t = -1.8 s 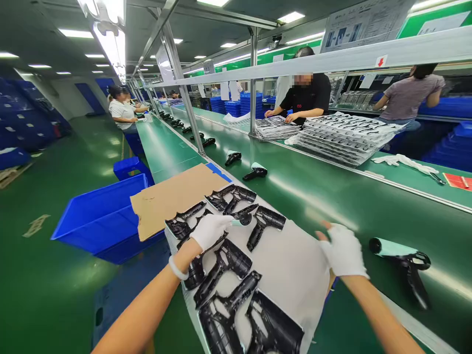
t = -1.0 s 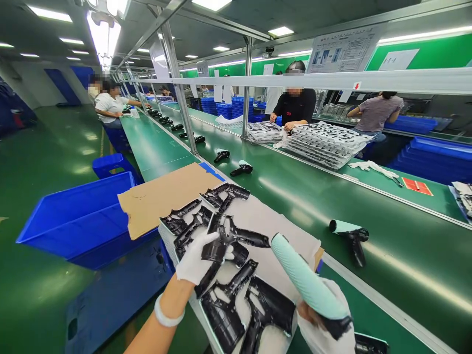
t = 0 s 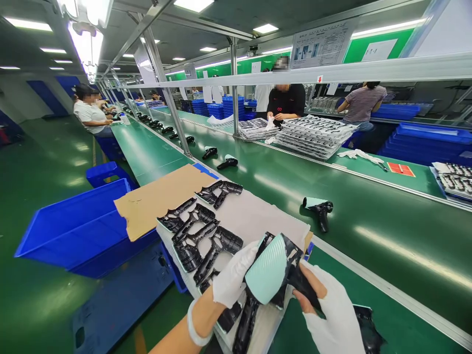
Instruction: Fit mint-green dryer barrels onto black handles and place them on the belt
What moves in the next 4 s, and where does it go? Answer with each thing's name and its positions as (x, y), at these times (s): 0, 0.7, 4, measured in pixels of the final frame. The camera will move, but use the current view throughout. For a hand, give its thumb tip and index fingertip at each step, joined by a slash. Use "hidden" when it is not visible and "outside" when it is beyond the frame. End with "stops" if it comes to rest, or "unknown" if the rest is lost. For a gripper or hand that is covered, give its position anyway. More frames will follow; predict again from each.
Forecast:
mint-green dryer barrel half: (271, 267) (272, 280) (313, 315)
black dryer handle shell: (252, 300) (245, 322) hidden
left hand: (257, 254)/(270, 241) (267, 258)/(278, 246) outside/(274, 244)
right hand: (302, 288)/(301, 264) (297, 286)/(293, 263) (317, 266)/(309, 262)

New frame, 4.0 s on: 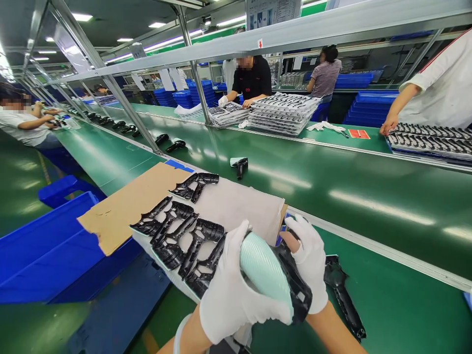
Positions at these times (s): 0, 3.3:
mint-green dryer barrel half: (269, 275) (180, 151)
left hand: (290, 316)/(244, 222) (206, 236)/(215, 217)
right hand: (285, 232)/(279, 231) (252, 245)/(249, 228)

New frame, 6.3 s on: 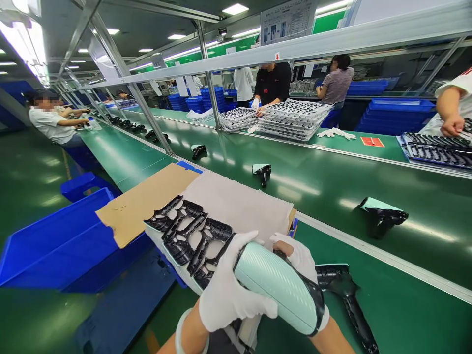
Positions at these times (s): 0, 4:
mint-green dryer barrel half: (279, 287) (254, 175)
left hand: (279, 320)/(255, 233) (225, 266)/(222, 242)

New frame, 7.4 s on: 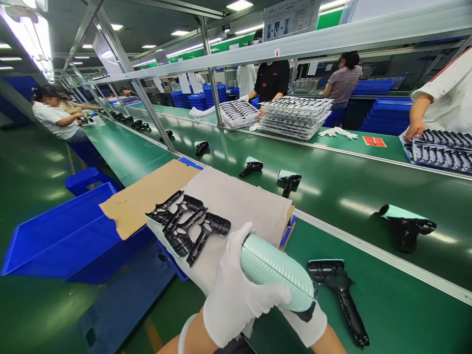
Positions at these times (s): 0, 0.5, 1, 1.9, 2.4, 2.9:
mint-green dryer barrel half: (279, 273) (283, 280) (281, 285) (263, 271) (315, 213) (332, 193)
left hand: (285, 288)/(249, 225) (261, 258)/(254, 227) (275, 289)/(257, 230) (277, 284)/(261, 228) (231, 222)/(241, 225) (166, 237)/(165, 239)

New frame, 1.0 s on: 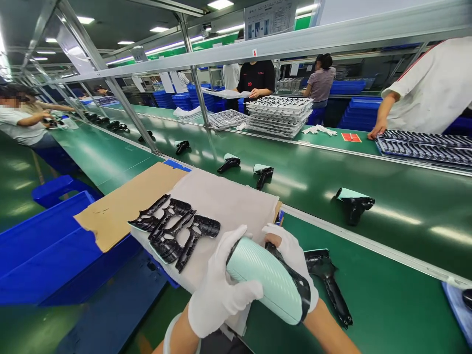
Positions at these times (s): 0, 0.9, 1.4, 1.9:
mint-green dryer barrel half: (268, 279) (250, 268) (300, 207) (317, 187)
left hand: (262, 285)/(245, 228) (264, 279)/(248, 225) (219, 222)/(230, 225) (152, 244)/(151, 246)

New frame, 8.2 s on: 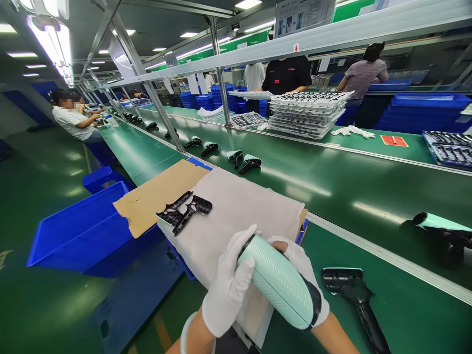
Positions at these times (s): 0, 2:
left hand: (249, 251)/(254, 228) (161, 212)/(158, 213)

